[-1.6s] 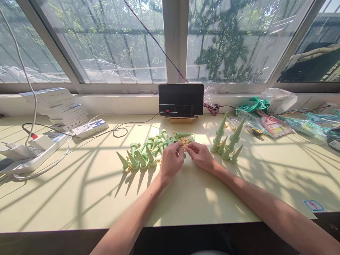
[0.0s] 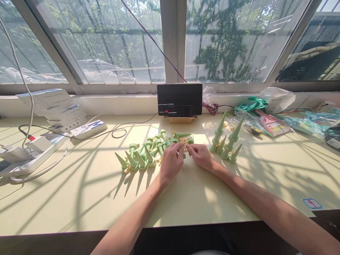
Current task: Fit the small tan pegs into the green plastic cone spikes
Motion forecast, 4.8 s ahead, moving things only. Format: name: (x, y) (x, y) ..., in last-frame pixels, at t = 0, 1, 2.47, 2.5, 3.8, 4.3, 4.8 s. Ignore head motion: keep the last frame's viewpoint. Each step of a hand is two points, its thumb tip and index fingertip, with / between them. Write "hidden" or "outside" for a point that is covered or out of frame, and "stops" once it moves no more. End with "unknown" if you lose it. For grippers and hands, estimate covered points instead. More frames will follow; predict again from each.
left hand: (183, 148)/(186, 147) (183, 148)/(187, 146) (182, 147)/(180, 140) (182, 147)/(180, 140) (186, 151)/(186, 151) stops

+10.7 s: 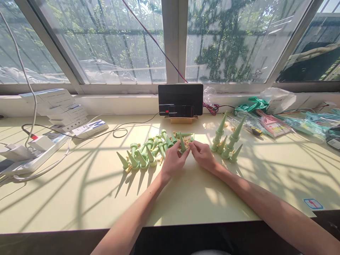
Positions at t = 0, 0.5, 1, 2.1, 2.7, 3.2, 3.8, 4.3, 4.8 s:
left hand: (191, 150)/(188, 148) (190, 149)/(189, 148) (190, 149)/(189, 149) (191, 149)/(188, 151) (191, 149)/(189, 150) (191, 150)/(189, 151) (191, 151)/(186, 155) stops

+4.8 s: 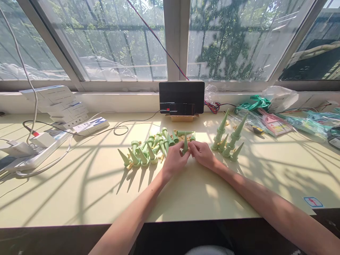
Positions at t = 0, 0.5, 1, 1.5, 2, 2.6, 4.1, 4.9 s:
green plastic cone spike: (185, 145) (186, 145) (187, 142) (184, 138) stops
left hand: (191, 150)/(188, 153) (192, 149)/(188, 152) (192, 149)/(191, 147) (189, 145)/(191, 144) (191, 146)/(192, 149) (191, 146)/(193, 148) (189, 146)/(187, 146) (190, 145)/(191, 145)
right hand: (188, 142)/(193, 154) (189, 141)/(193, 153) (191, 139)/(194, 151) (188, 144)/(189, 146) (185, 149)/(187, 146) (184, 149)/(188, 147) (189, 144)/(191, 150) (190, 142)/(190, 143)

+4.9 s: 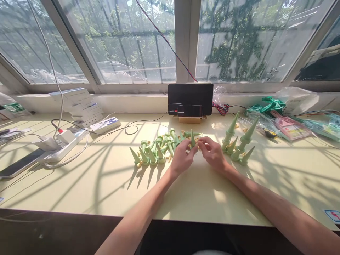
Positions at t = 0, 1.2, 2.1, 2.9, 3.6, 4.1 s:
green plastic cone spike: (193, 140) (129, 139) (137, 143) (140, 147) stops
small tan peg: (197, 142) (138, 136) (144, 143) stops
left hand: (198, 146)/(199, 146) (138, 143)/(133, 143) (143, 148)/(140, 147) (142, 153)/(138, 150) (214, 167)/(204, 171) (204, 162)/(196, 171)
right hand: (198, 143)/(197, 144) (201, 141)/(200, 147) (200, 141)/(198, 147) (199, 142)/(198, 148) (199, 142)/(198, 149) (198, 143)/(199, 153)

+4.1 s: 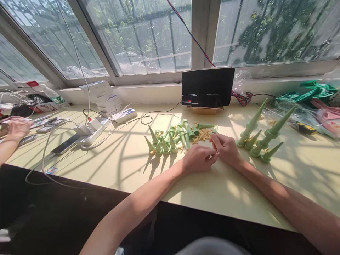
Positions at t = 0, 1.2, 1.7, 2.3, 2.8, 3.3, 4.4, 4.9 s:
green plastic cone spike: (186, 139) hidden hidden (196, 136) (196, 135) (200, 141) (212, 132) (198, 123)
left hand: (216, 154)/(208, 162) (194, 138)/(196, 130) (186, 143)/(194, 131) (187, 141)/(196, 132) (191, 139)/(196, 133) (200, 132)/(197, 131) (212, 139)/(212, 138) (200, 129)/(199, 132)
right hand: (211, 134)/(211, 144) (210, 136)/(210, 138) (210, 137)/(210, 139) (209, 137)/(209, 139) (209, 137)/(209, 139) (207, 139)/(208, 138) (211, 134)/(210, 138) (206, 139)/(204, 140)

